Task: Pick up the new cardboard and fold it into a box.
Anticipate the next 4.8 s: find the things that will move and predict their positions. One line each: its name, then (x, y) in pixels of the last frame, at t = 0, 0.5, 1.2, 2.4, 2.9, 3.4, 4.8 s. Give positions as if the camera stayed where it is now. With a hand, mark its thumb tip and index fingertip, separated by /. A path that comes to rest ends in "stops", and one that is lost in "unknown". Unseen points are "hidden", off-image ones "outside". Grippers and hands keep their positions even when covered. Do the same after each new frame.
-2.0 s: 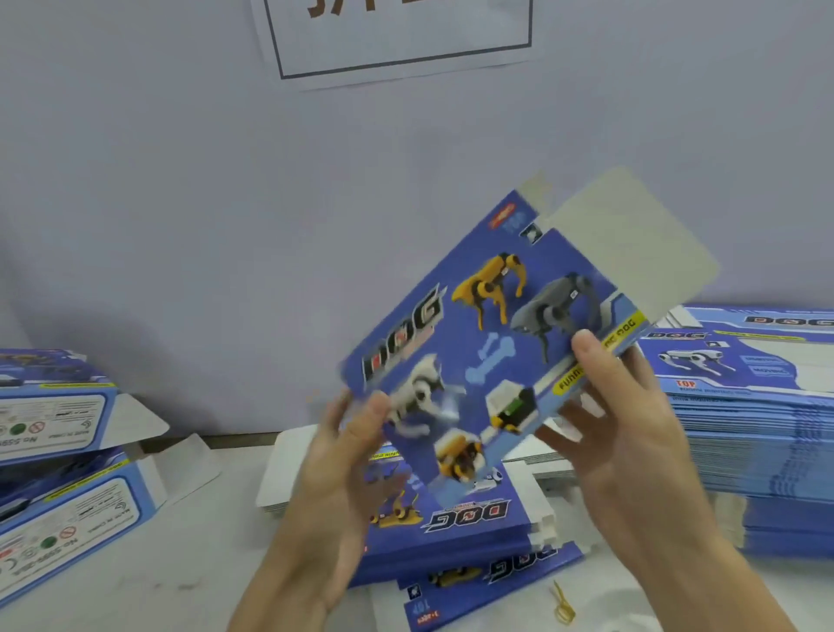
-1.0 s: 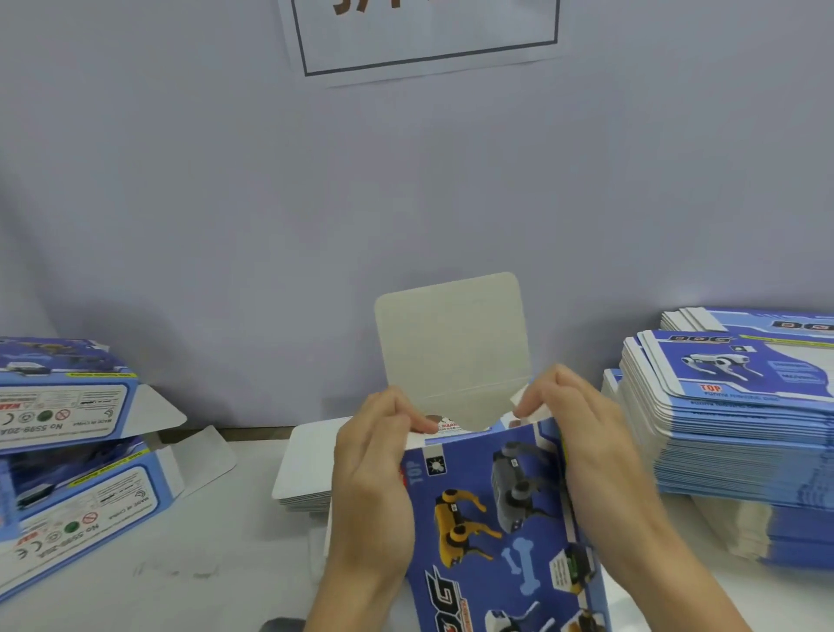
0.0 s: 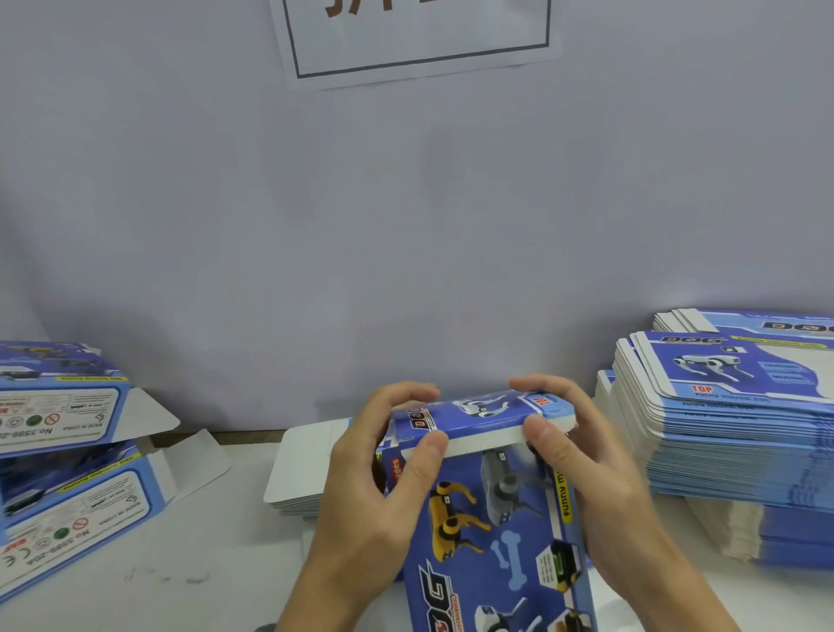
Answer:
left hand: (450, 428)/(443, 395) (388, 387)/(422, 388) (424, 406)/(447, 404) (440, 422)/(461, 403) (442, 416)/(459, 405) (446, 424)/(461, 406) (484, 427)/(473, 413)
right hand: (534, 419)/(512, 385) (532, 384)/(507, 392) (538, 441)/(530, 423) (543, 430)/(529, 421) (552, 430)/(534, 418) (550, 419)/(529, 412) (521, 420)/(508, 402)

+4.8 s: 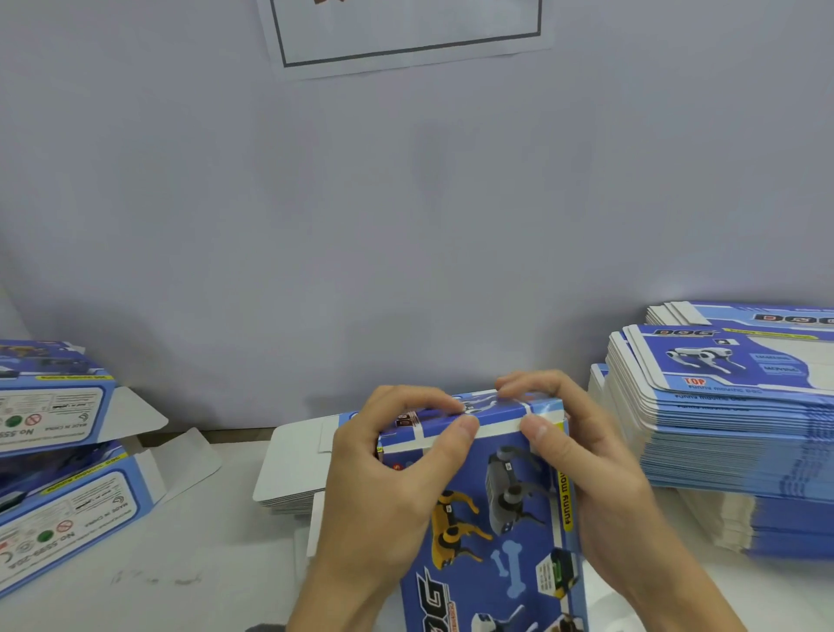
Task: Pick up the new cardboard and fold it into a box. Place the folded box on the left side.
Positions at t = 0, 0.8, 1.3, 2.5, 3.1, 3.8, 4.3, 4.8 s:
blue robot dog toy box: (490, 528) (486, 535) (488, 533) (495, 533) (480, 529) (509, 498) hidden hidden
blue robot dog toy box: (297, 456) (297, 456) (297, 456) (297, 456) (297, 456) (297, 456) (297, 456) (410, 474)
left hand: (476, 422)/(465, 408) (463, 436)/(477, 415) (462, 431)/(475, 406) (531, 437)/(515, 389) (444, 427)/(438, 384) (499, 541)/(476, 449) (308, 425)/(274, 377) (430, 533)/(425, 464)
right hand: (514, 414)/(501, 396) (524, 421)/(505, 423) (530, 427)/(500, 417) (535, 422)/(495, 399) (535, 423)/(496, 351) (623, 376)/(621, 330) (546, 412)/(534, 384) (524, 438)/(514, 413)

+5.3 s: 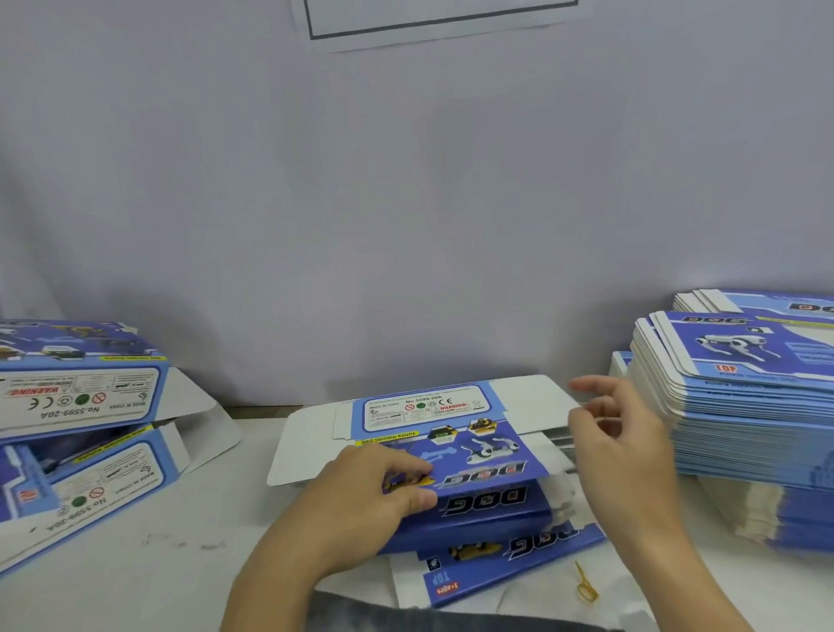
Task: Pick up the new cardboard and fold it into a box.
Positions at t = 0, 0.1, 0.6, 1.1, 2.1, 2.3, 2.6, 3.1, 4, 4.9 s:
blue robot dog toy box: (437, 446) (436, 421) (562, 360) (523, 412) (554, 452) (546, 468) (545, 487) (568, 464) hidden hidden
left hand: (437, 477)/(439, 449) (432, 437)/(439, 423) (451, 355)/(443, 310) (493, 378)/(491, 337) (464, 334)/(456, 339) (432, 341)/(437, 372) (433, 355)/(444, 295) (462, 355)/(453, 312) (485, 316)/(456, 301) (455, 343)/(484, 327)
right hand: (571, 402)/(565, 381) (587, 400)/(579, 382) (630, 343)/(610, 324) (554, 349)/(561, 278) (597, 330)/(542, 318) (575, 338)/(530, 368) (573, 360)/(541, 313) (571, 346)/(554, 306) (652, 340)/(569, 316) (646, 335)/(577, 340)

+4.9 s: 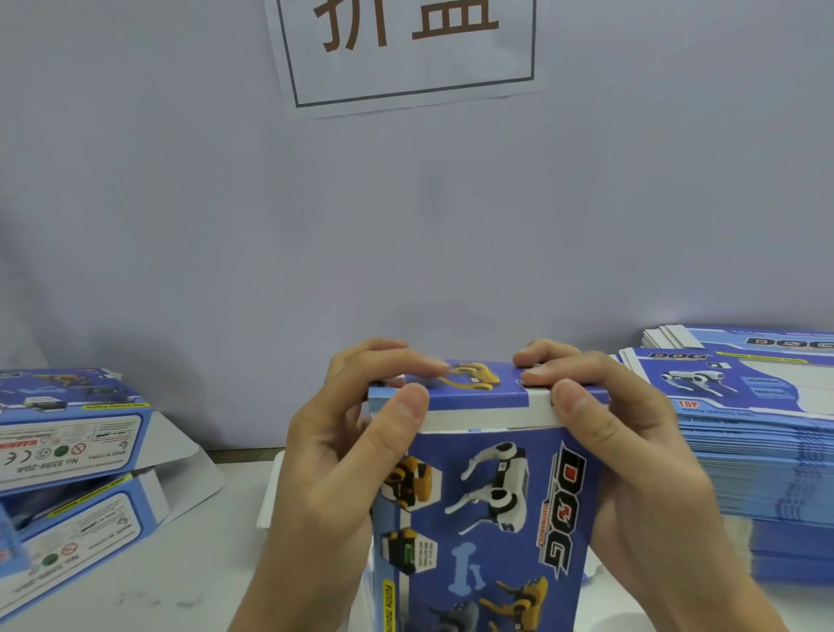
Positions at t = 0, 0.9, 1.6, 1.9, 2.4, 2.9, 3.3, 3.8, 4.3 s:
blue robot dog toy box: (482, 521) (489, 527) (493, 523) (498, 529) (503, 523) (501, 522) (398, 426) (462, 356) (445, 525)
left hand: (415, 401)/(444, 383) (433, 406)/(451, 397) (441, 409)/(446, 388) (467, 417)/(464, 407) (474, 421)/(473, 402) (477, 423)/(469, 420) (285, 348)/(270, 338) (394, 407)/(382, 398) (402, 414)/(359, 358)
right hand: (576, 394)/(528, 392) (594, 409)/(528, 406) (578, 385)/(520, 382) (562, 412)/(526, 414) (560, 426)/(520, 411) (563, 423)/(518, 417) (570, 356)/(550, 338) (529, 378)/(564, 343) (469, 481)/(520, 343)

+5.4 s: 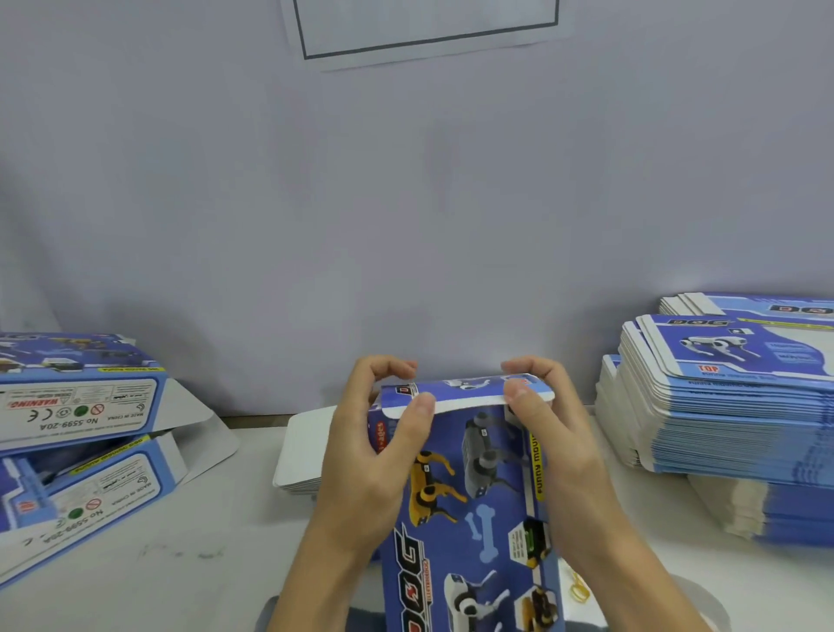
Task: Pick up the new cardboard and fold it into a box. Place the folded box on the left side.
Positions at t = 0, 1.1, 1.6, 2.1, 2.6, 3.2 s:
blue robot dog toy box: (469, 508) (7, 275) (175, 349) stops
blue robot dog toy box: (305, 448) (305, 448) (422, 434) (544, 406) (525, 354) (522, 361)
left hand: (436, 388)/(416, 377) (438, 453)/(402, 380) (448, 465)/(438, 437) (454, 373)/(445, 353) (459, 343)/(425, 316) (476, 373)/(407, 330)
right hand: (505, 389)/(500, 381) (541, 398)/(527, 377) (560, 404)/(551, 387) (582, 393)/(578, 370) (624, 378)/(560, 313) (578, 359)/(555, 324)

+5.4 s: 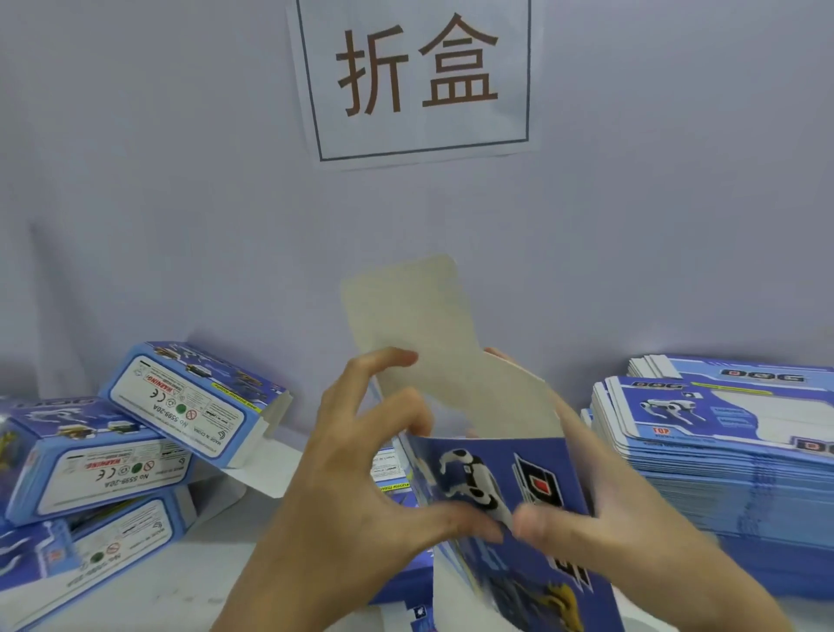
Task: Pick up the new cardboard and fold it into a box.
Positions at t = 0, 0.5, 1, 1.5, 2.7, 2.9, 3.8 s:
blue robot dog toy box: (502, 515) (503, 499) (547, 523) (514, 458) (485, 524) (490, 534) (493, 515)
left hand: (506, 525)/(432, 446) (543, 460)/(490, 426) (599, 453)/(506, 318) (535, 429)/(449, 331) (410, 435)/(414, 399) (423, 437)/(417, 367) (440, 413)/(440, 399)
right hand: (507, 507)/(492, 343) (572, 431)/(547, 419) (557, 438)/(568, 351) (544, 392)/(559, 327) (535, 425)/(518, 393) (545, 431)/(521, 372) (539, 406)/(514, 402)

